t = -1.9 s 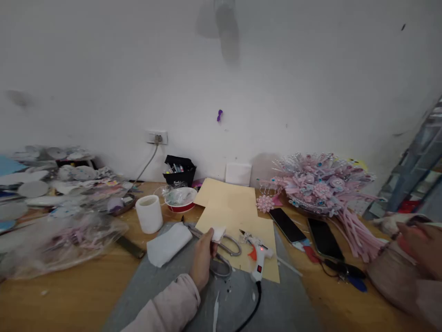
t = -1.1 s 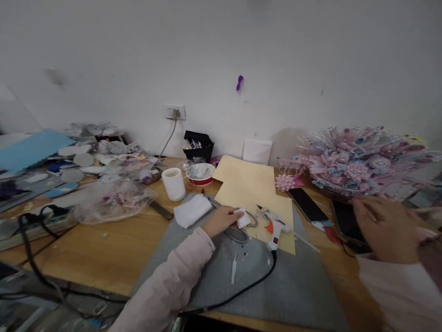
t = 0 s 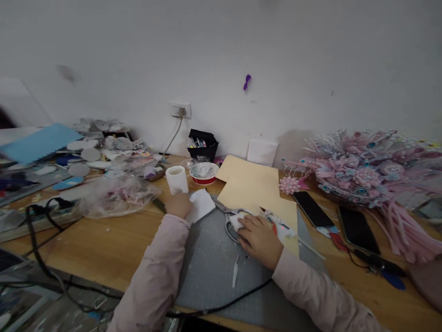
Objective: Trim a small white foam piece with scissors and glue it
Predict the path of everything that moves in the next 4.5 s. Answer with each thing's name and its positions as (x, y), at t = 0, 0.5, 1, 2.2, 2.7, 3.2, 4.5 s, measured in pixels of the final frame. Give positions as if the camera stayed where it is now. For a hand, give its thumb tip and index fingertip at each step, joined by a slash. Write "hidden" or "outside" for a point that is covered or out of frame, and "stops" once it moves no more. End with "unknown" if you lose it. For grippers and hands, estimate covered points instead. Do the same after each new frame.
small white foam piece: (237, 221) (238, 215) (271, 206) stops
larger white foam sheet: (200, 205) (204, 185) hidden (213, 190) (215, 190) (217, 190) (224, 192)
large silver scissors: (229, 215) (229, 215) (229, 215) (244, 208) (247, 214) (246, 214) (244, 222)
left hand: (190, 203)/(188, 203) (197, 186)/(194, 182) unknown
right hand: (239, 239)/(237, 236) (241, 230)/(237, 223) (268, 210)/(264, 211) (250, 216)/(244, 223) (268, 225)/(246, 230) (262, 231)/(246, 232) (258, 238)/(246, 239)

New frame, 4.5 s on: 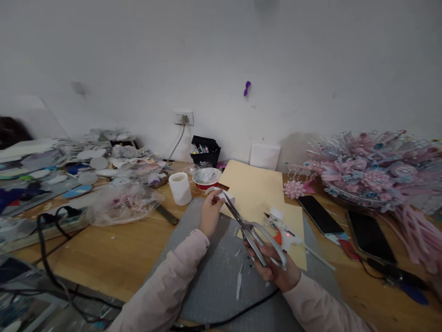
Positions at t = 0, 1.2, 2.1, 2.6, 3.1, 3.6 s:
right hand: (261, 247)/(248, 247) (259, 251)/(247, 243) (258, 252)/(246, 244) stops

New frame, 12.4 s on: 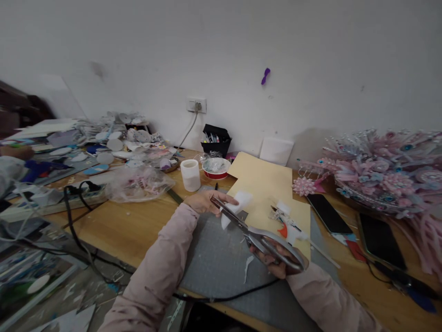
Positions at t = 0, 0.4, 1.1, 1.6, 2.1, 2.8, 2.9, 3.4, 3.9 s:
larger white foam sheet: (235, 206) (235, 205) (235, 207) (235, 198) (230, 187) (229, 185) (229, 185) (236, 189) (237, 190)
large silver scissors: (251, 233) (249, 236) (259, 216) (258, 220) (256, 217) (253, 222) (253, 221) stops
left hand: (218, 215)/(234, 203) (219, 215)/(236, 202) (220, 224)/(237, 208) (229, 195)/(234, 190) (228, 189)/(228, 181) (225, 183)/(225, 175) (225, 183)/(226, 176) (233, 188)/(233, 179) (236, 191)/(236, 181)
right hand: (277, 249)/(254, 239) (268, 267)/(251, 254) (271, 239)/(261, 233) (273, 235)/(258, 235) (277, 232)/(260, 234) (268, 238)/(256, 232) (269, 236)/(256, 231) (268, 236)/(255, 234) (265, 239)/(255, 234)

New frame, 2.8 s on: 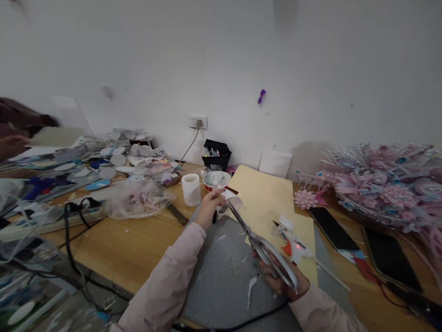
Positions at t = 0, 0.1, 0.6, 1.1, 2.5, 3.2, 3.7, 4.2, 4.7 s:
larger white foam sheet: (229, 199) (229, 199) (236, 204) (237, 205) stops
left hand: (225, 197)/(225, 190) (225, 197)/(226, 190) (233, 203)/(233, 194) (237, 206)/(236, 195) (239, 207)/(238, 197) stops
right hand: (271, 256)/(258, 250) (271, 255)/(258, 249) (271, 255)/(257, 252) (267, 258)/(257, 252) (266, 260)/(256, 253) (266, 260)/(256, 253) (264, 262)/(256, 254) (265, 265)/(255, 255) (264, 267)/(252, 252)

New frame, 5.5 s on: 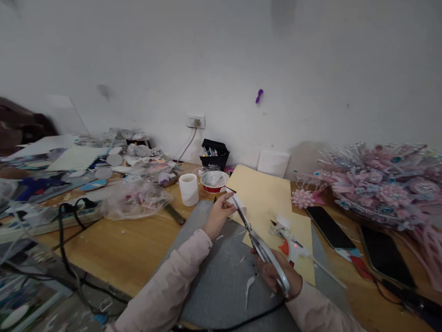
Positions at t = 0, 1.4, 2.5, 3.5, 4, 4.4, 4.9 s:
larger white foam sheet: (236, 205) (237, 204) (236, 207) (234, 217) (235, 220) stops
large silver scissors: (253, 236) (253, 236) (252, 236) (246, 248) stops
left hand: (237, 208)/(234, 194) (239, 210)/(236, 195) (232, 212)/(236, 195) (217, 225)/(232, 209) (217, 227)/(232, 213) stops
right hand: (260, 268)/(252, 254) (259, 267)/(250, 250) (263, 266)/(252, 255) (263, 272)/(249, 266) (266, 267)/(248, 266) (263, 271)/(248, 267) (262, 283)/(248, 267)

